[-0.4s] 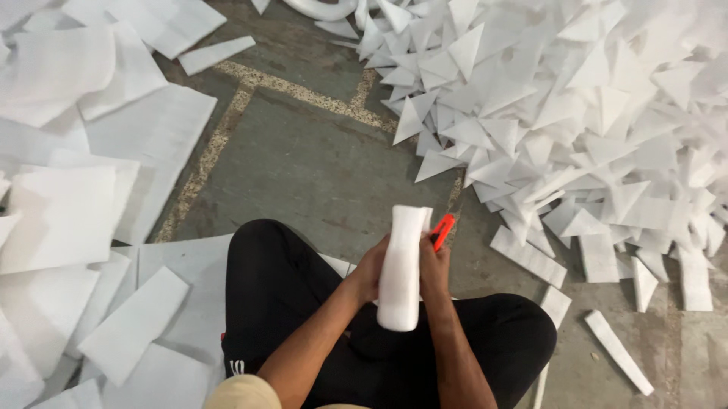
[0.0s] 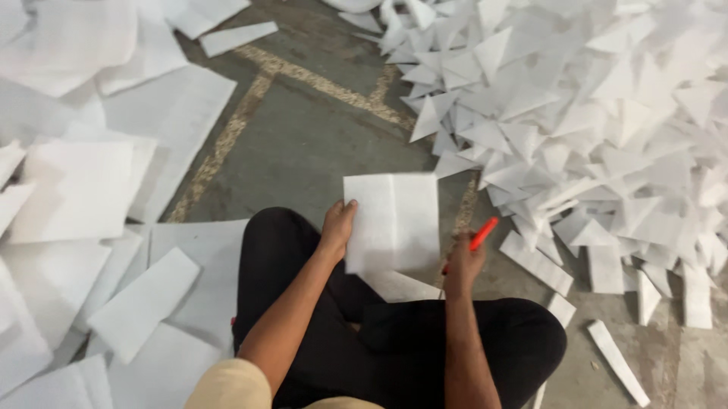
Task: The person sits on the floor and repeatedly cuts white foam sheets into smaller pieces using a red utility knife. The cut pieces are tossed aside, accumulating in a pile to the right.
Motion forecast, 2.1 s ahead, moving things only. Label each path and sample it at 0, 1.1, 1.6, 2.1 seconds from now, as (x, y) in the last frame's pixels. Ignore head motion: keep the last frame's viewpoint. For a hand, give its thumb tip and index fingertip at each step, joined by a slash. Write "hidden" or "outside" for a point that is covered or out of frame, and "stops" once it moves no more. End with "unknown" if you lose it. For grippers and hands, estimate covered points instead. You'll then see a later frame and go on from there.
white foam square: (391, 223) (372, 199) stops
red utility knife: (473, 244) (378, 214) (370, 167) (369, 171)
left hand: (355, 201)/(360, 202) (349, 213)/(355, 178) stops
right hand: (461, 235)/(459, 235) (379, 236)/(386, 209) (371, 187)/(371, 161) (374, 190)/(373, 169)

